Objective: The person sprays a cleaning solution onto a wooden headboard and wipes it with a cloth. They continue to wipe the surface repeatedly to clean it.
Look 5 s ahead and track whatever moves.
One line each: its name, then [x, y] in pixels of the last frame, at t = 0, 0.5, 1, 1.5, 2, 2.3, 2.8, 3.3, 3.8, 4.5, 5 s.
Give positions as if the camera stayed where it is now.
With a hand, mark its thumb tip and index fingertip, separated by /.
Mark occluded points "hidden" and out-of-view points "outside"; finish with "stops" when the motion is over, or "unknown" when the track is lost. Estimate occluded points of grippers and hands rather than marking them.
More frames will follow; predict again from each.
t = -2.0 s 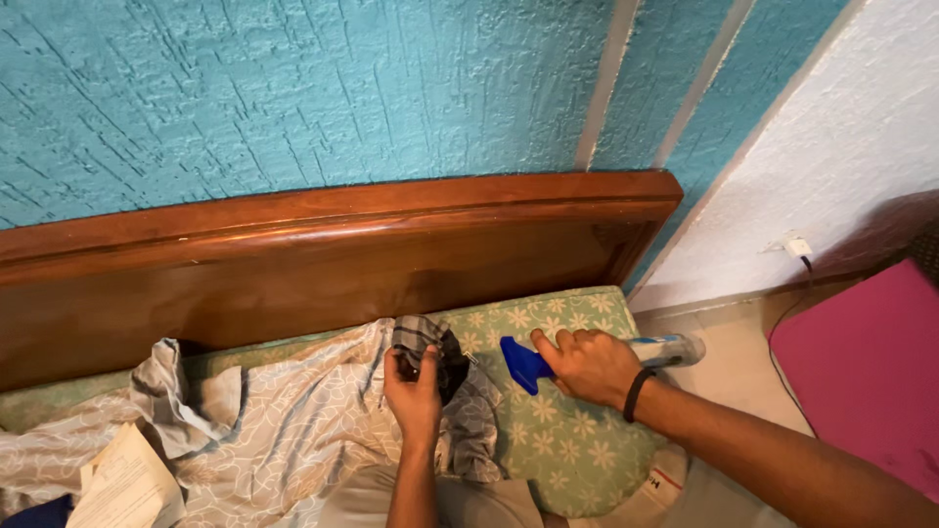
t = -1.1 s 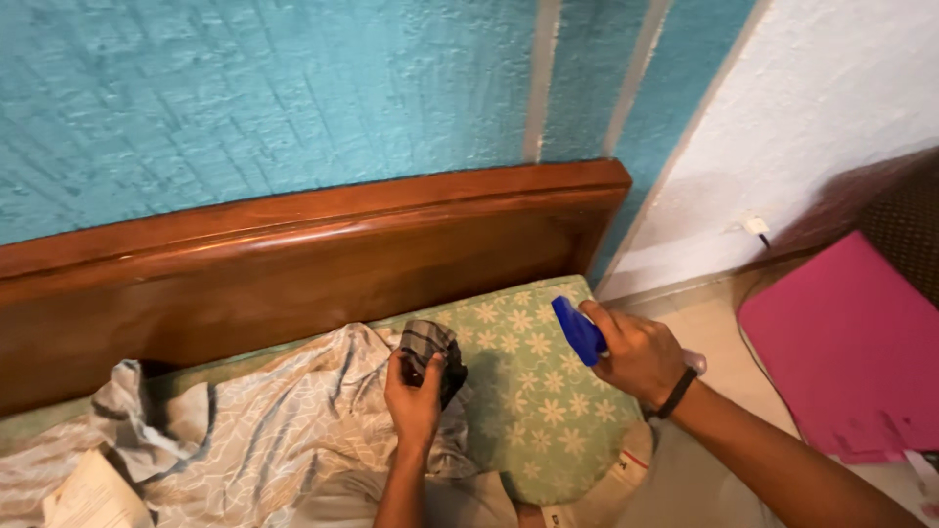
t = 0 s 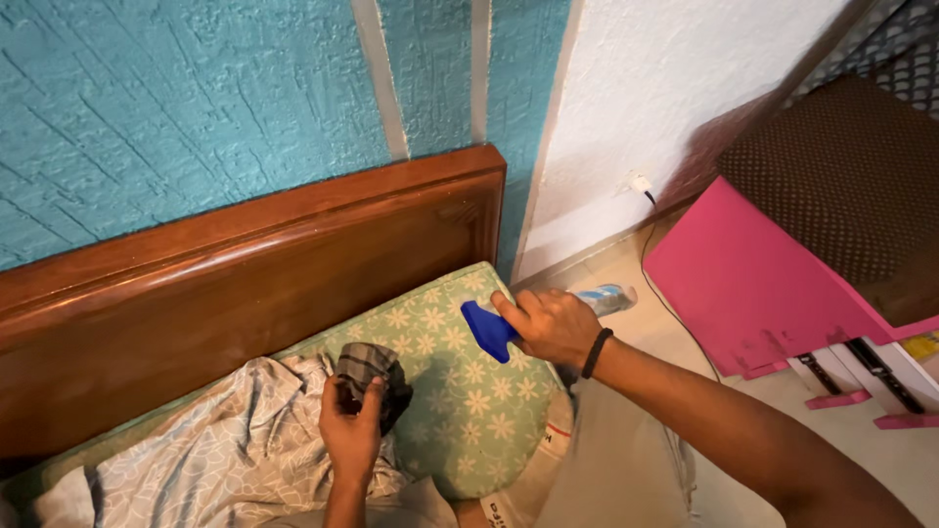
clear spray bottle with blue trigger head: [560, 314] [543, 307] [432, 330] [342, 368] [228, 418] [207, 432] [272, 427] [351, 409] [463, 354] [555, 325] [473, 354]
grey checked cleaning cloth: [374, 377] [371, 377] [303, 392] [230, 419] [210, 427] [205, 433] [185, 464] [178, 480] [237, 423] [405, 382] [337, 416]
left hand: [375, 378]/[363, 382] [374, 379]/[361, 384] [304, 391]/[292, 404] [220, 417]/[212, 427] [213, 423]/[203, 429] [212, 426]/[198, 429] [170, 462]/[170, 471] [152, 486]/[155, 489] [223, 418]/[218, 428] [398, 387]/[386, 393] [326, 425]/[321, 407]
right hand: [514, 333]/[497, 296] [491, 316]/[484, 281] [389, 348]/[370, 306] [301, 390]/[271, 349] [202, 432]/[147, 391] [175, 449]/[142, 417] [241, 459]/[195, 427] [310, 439]/[308, 411] [426, 341]/[427, 307] [525, 293]/[538, 269] [439, 329]/[447, 297]

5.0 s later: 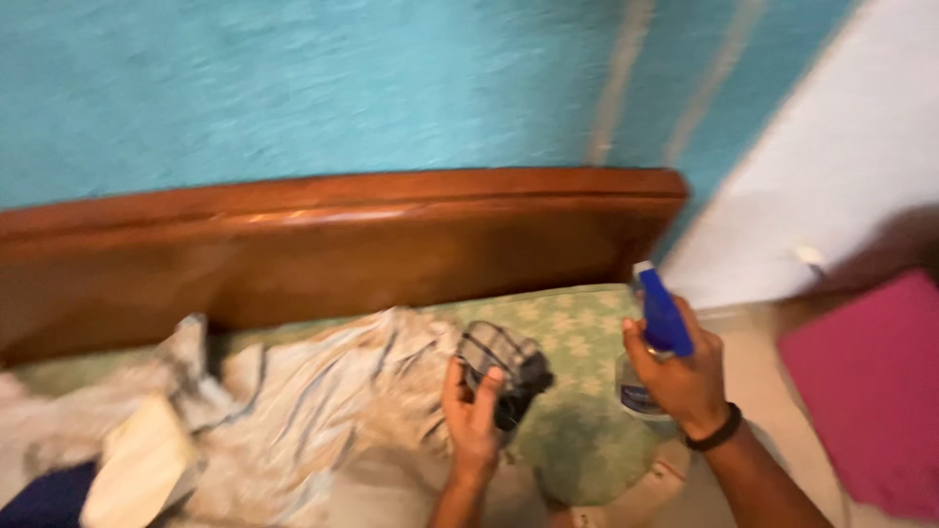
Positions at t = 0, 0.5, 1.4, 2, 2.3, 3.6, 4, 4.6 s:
clear spray bottle with blue trigger head: [654, 356] [317, 495] outside hidden hidden hidden hidden hidden
grey checked cleaning cloth: [502, 368] outside outside [548, 347] [540, 200] [556, 161] [538, 170] [581, 171]
left hand: [494, 372]/[488, 356] outside outside [547, 352]/[520, 330] [561, 204]/[551, 174] [536, 227]/[530, 215] [517, 335]/[516, 327] [505, 303]/[505, 295]
right hand: [627, 322]/[646, 296] [276, 495]/[267, 418] [383, 483]/[367, 441] [695, 310]/[665, 307] [685, 327]/[657, 322] [561, 207]/[565, 170] [528, 184]/[528, 158] [566, 183]/[567, 163]

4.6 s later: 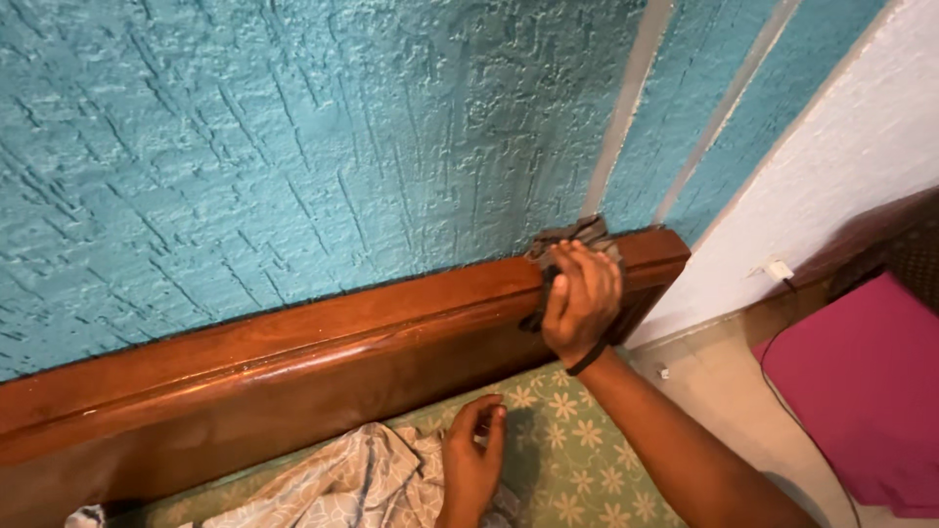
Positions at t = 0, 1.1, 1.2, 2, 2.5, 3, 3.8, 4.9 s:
grey checked cleaning cloth: [574, 257] [539, 264] [529, 271] [551, 267] [546, 266] [631, 247] [606, 256] [624, 254]
left hand: [499, 409]/[497, 397] [477, 293]/[463, 278] stops
right hand: [560, 274]/[555, 246] [519, 290]/[516, 260] [517, 299]/[511, 269] [555, 293]/[540, 268] [523, 289]/[517, 264] [633, 256]/[625, 237] [588, 268]/[581, 249] [619, 264]/[616, 244]

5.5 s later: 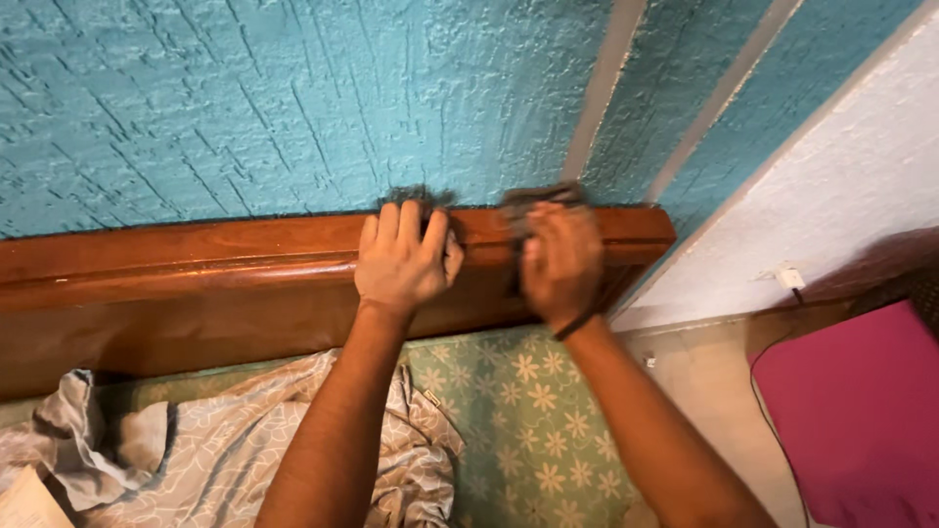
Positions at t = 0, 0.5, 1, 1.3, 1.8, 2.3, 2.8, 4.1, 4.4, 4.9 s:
grey checked cleaning cloth: [541, 214] [553, 211] [650, 218] [547, 217] [629, 215] [525, 218] [572, 218] [617, 216] [576, 213] [622, 214]
right hand: [533, 240]/[535, 216] [528, 231]/[533, 209] [642, 235]/[647, 216] [521, 240]/[525, 217] [627, 229]/[627, 214] [517, 242]/[516, 222] [546, 227]/[547, 216] [604, 226]/[610, 215] [552, 221]/[559, 207] [612, 222]/[618, 209]

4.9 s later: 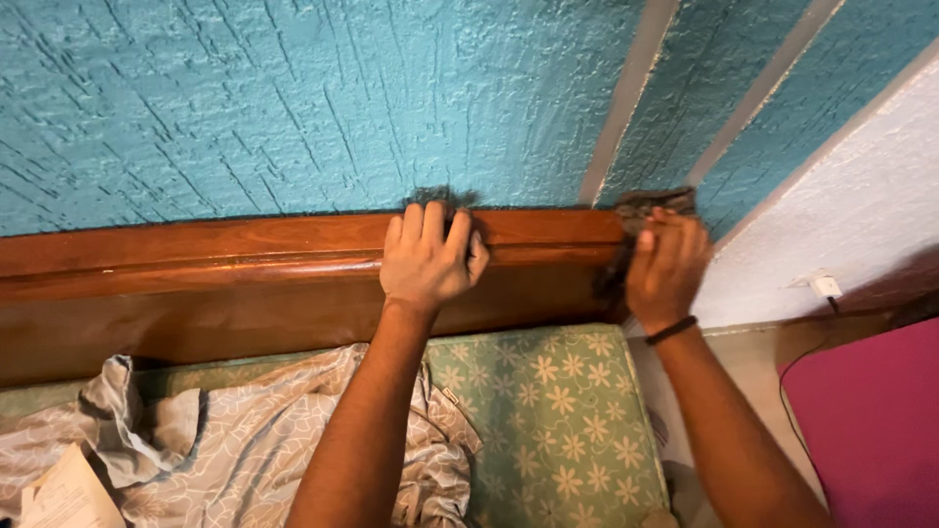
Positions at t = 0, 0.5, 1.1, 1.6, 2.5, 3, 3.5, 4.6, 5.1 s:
grey checked cleaning cloth: [653, 220] [526, 215] [504, 231] [347, 237] [456, 235] [351, 236] [428, 229] [349, 240] [149, 254]
left hand: [477, 235]/[461, 214] [474, 234]/[460, 221] [583, 252]/[566, 220] [425, 254]/[411, 223] [531, 249]/[526, 223] [417, 255]/[411, 224] [481, 260]/[480, 227] [428, 261]/[418, 235] [232, 263]/[201, 232]
right hand: [642, 228]/[649, 215] [496, 227]/[502, 213] [624, 193]/[596, 196] [566, 190]/[559, 208] [577, 187]/[571, 207] [580, 186]/[574, 205] [584, 186]/[575, 205] [484, 285]/[483, 224] [488, 287]/[493, 226]

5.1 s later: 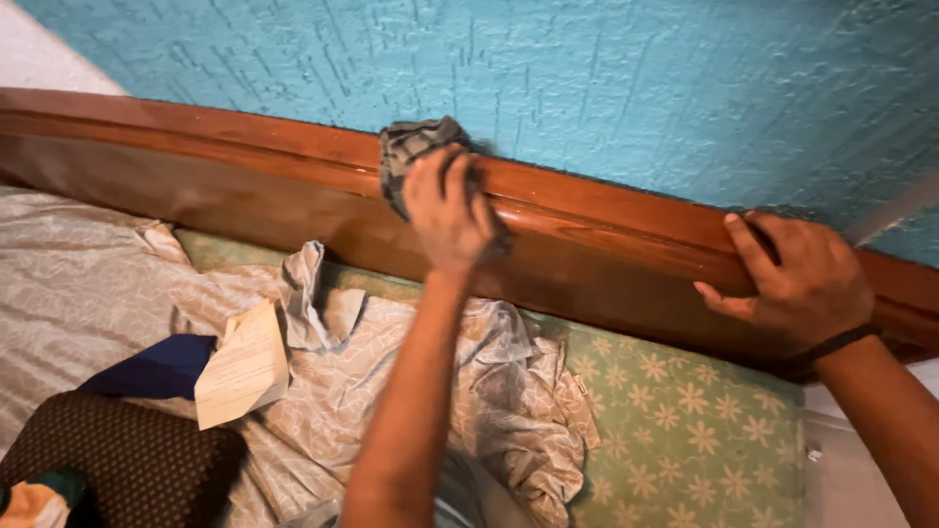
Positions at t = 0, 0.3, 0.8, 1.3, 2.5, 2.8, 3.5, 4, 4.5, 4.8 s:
grey checked cleaning cloth: [421, 160] [576, 198] [470, 172] [430, 160] [490, 171] [423, 172] [535, 216] [498, 205] [439, 197] [500, 211]
left hand: [477, 187]/[465, 152] [639, 238]/[644, 207] [530, 197]/[527, 172] [472, 191]/[469, 157] [523, 203]/[529, 166] [483, 195]/[475, 148] [552, 239]/[556, 210] [515, 240]/[518, 210] [460, 236]/[462, 193] [460, 196]/[452, 157]
right hand: [701, 284]/[738, 223] [701, 281]/[739, 224] [688, 281]/[728, 217] [585, 252]/[591, 185] [583, 251]/[592, 186] [582, 252]/[589, 186] [584, 251]/[590, 187] [583, 251]/[591, 180] [585, 250]/[595, 179] [586, 253]/[599, 186]

